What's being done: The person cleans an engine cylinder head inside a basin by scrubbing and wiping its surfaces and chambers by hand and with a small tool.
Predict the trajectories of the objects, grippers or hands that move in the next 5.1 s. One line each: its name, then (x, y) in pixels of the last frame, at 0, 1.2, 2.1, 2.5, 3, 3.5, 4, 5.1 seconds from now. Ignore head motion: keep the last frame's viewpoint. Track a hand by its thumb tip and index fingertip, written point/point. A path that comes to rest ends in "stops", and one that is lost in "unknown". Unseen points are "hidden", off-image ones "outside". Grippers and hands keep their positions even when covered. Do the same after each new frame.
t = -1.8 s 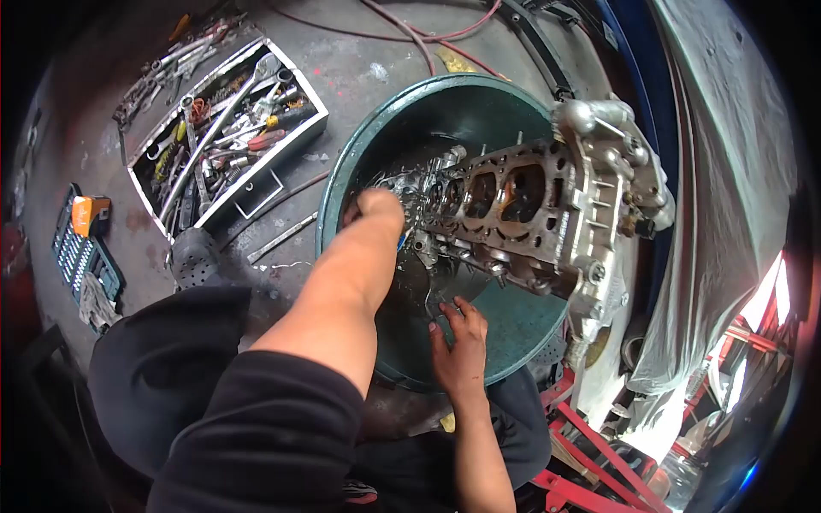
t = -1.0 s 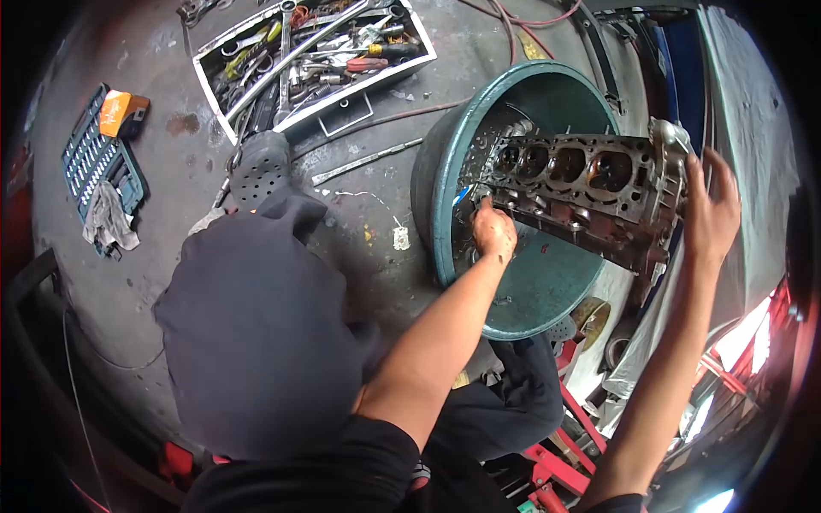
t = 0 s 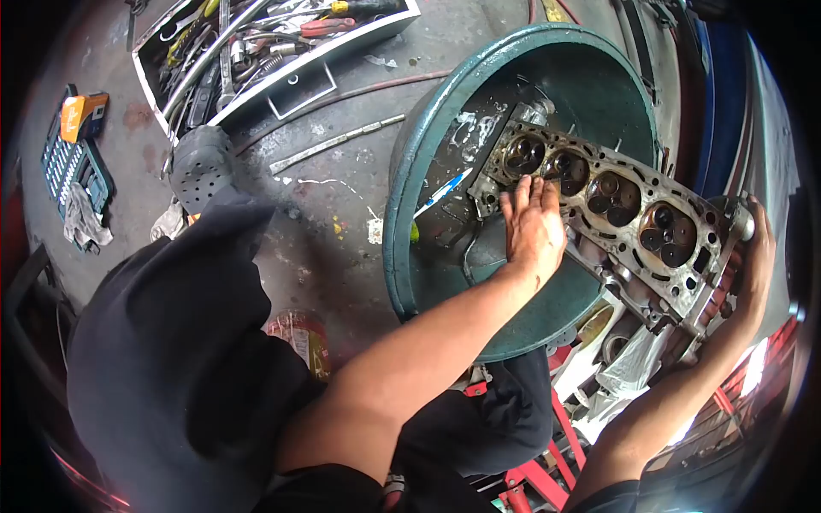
metal engine cylinder head: (616, 224) (615, 222) (618, 221) (619, 223) (620, 224) (613, 219) (631, 232) (620, 233)
small green-handled scraping tool: (414, 232) (414, 232) (414, 232) (414, 232) (414, 232) (414, 232) (428, 233) (541, 239)
left hand: (556, 216)/(547, 184) (561, 241)/(566, 208) (572, 261)/(580, 220) (586, 260)/(586, 217) (567, 249)/(573, 212) (547, 235)/(549, 202) (428, 249)/(424, 243) (525, 243)/(534, 221)
right hand: (757, 208)/(745, 201) (754, 204)/(741, 200) (755, 201)/(744, 203) (760, 199)/(748, 196) (761, 201)/(750, 204) (760, 200)/(750, 190) (772, 251)/(763, 241) (754, 224)/(744, 214)

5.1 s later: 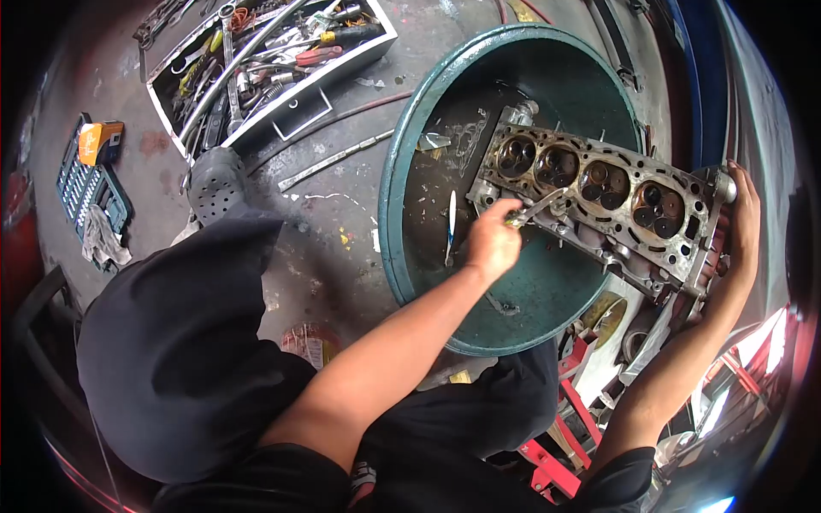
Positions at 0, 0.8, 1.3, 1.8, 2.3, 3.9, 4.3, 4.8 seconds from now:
small green-handled scraping tool: (521, 217) (546, 210) (543, 207) (525, 205) (524, 198) (521, 192) (518, 188) (530, 206)
left hand: (508, 225)/(515, 203) (542, 210)/(537, 232) (544, 209)/(539, 236) (521, 205)/(520, 232) (524, 209)/(528, 217) (531, 214)/(532, 216) (527, 210)/(523, 215) (533, 229)/(522, 231)

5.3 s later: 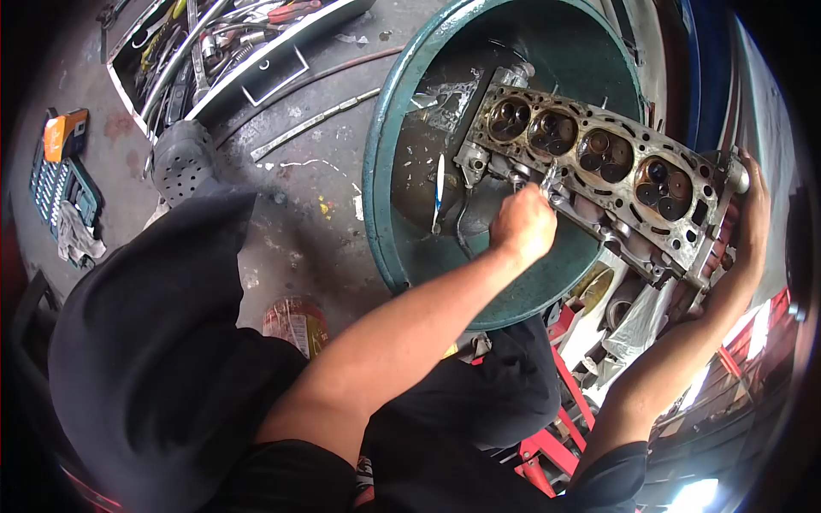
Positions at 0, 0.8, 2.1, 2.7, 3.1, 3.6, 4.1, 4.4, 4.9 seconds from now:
small green-handled scraping tool: (545, 187) (553, 185) (572, 195) (568, 187) (564, 192) (556, 184) stops
left hand: (540, 195)/(535, 204) (552, 196)/(546, 209) (568, 203)/(557, 220) (568, 192)/(559, 212) (566, 198)/(555, 216) (559, 196)/(549, 212) (556, 181)/(548, 197) (563, 192)/(554, 209) (556, 179)/(550, 197)

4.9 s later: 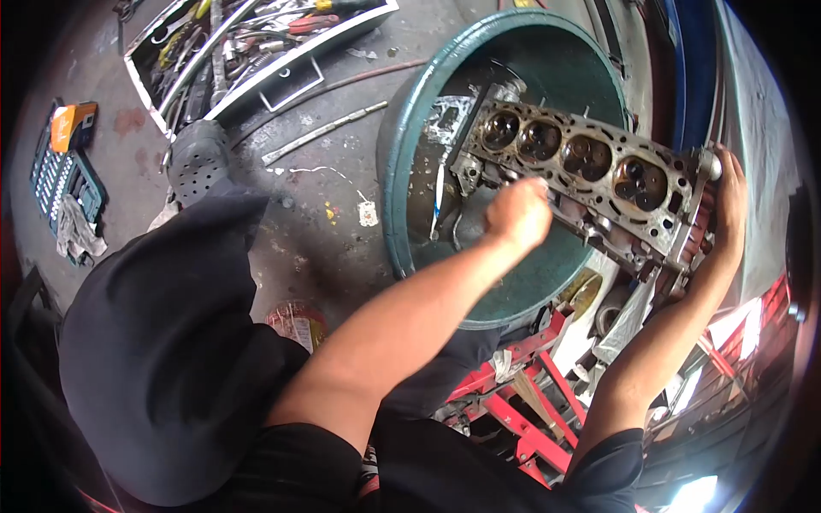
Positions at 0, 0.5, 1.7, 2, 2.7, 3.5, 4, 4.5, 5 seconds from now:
small green-handled scraping tool: (544, 181) (534, 177) (533, 175) (546, 185) (546, 191) (568, 214) (578, 217) (592, 217) (601, 223)
left hand: (543, 181)/(538, 198) (536, 181)/(530, 199) (537, 182)/(528, 196) (545, 188)/(539, 200) (552, 197)/(543, 209) (558, 220)/(553, 233) (567, 233)/(557, 246) (585, 232)/(573, 243) (593, 239)/(577, 247)
right hand: (721, 147)/(711, 146) (724, 146)/(715, 143) (720, 151)/(712, 149) (718, 145)/(710, 143) (727, 140)/(717, 144) (730, 130)/(729, 135) (727, 121)/(723, 127) (720, 116)/(723, 128) (717, 111)/(716, 123)

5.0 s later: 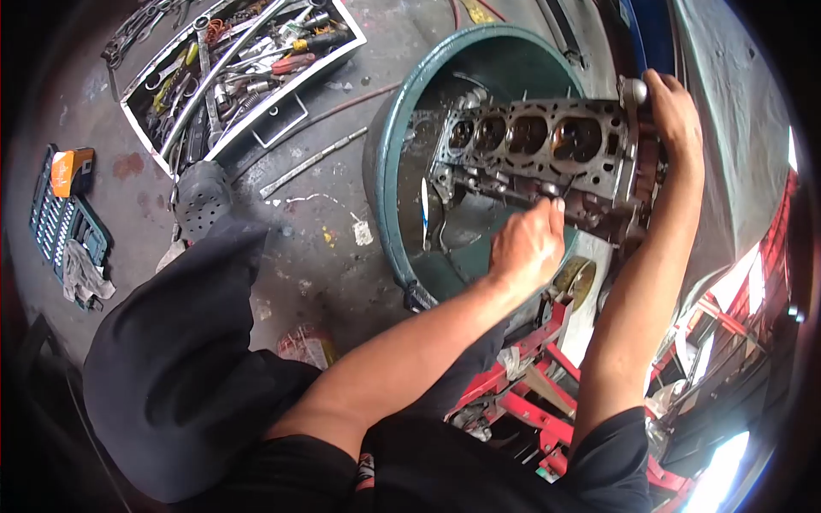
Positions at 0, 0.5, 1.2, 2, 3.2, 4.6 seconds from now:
metal engine cylinder head: (545, 156) (541, 156) (541, 155) (553, 169) stops
small green-handled scraping tool: (563, 192) (564, 191) (485, 178) (497, 182) (484, 171) (462, 173)
left hand: (558, 206)/(548, 218) (554, 202)/(543, 221) (484, 180)/(483, 199) (494, 184)/(491, 198) (486, 173)/(486, 186) (463, 174)/(466, 187)
right hand: (646, 73)/(652, 83) (640, 69)/(644, 81) (644, 75)/(651, 82) (662, 112)/(654, 110) stops

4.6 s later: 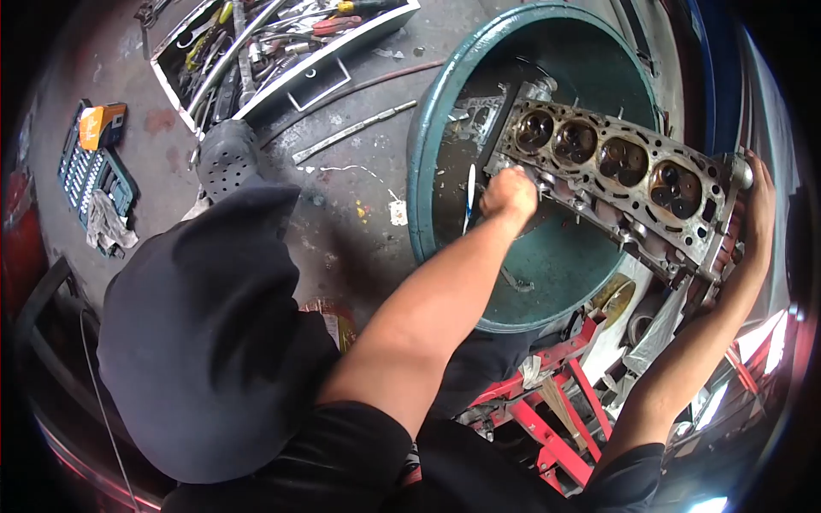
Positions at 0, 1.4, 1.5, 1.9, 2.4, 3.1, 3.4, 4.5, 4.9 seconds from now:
metal engine cylinder head: (622, 186) (650, 199) (661, 207) (659, 207) (635, 176) (626, 182) (640, 190) (678, 204) (671, 175)
small green-handled scraping tool: (520, 167) (521, 213) (530, 258) (543, 266) (542, 261) (544, 248) (550, 256) (720, 74) (716, 86)
left hand: (521, 169)/(522, 183) (522, 217)/(530, 243) (531, 256)/(529, 281) (542, 268)/(528, 284) (539, 265)/(528, 275) (543, 254)/(535, 261) (556, 258)/(542, 265) (725, 89)/(719, 86) (713, 94)/(689, 60)
right hand: (752, 157)/(742, 149) (753, 166)/(744, 167) (758, 173)/(743, 175) (751, 182)/(741, 178) (754, 175)/(740, 174) (750, 163)/(744, 156) (751, 160)/(744, 159) (752, 145)/(745, 145) (773, 165)/(765, 143)

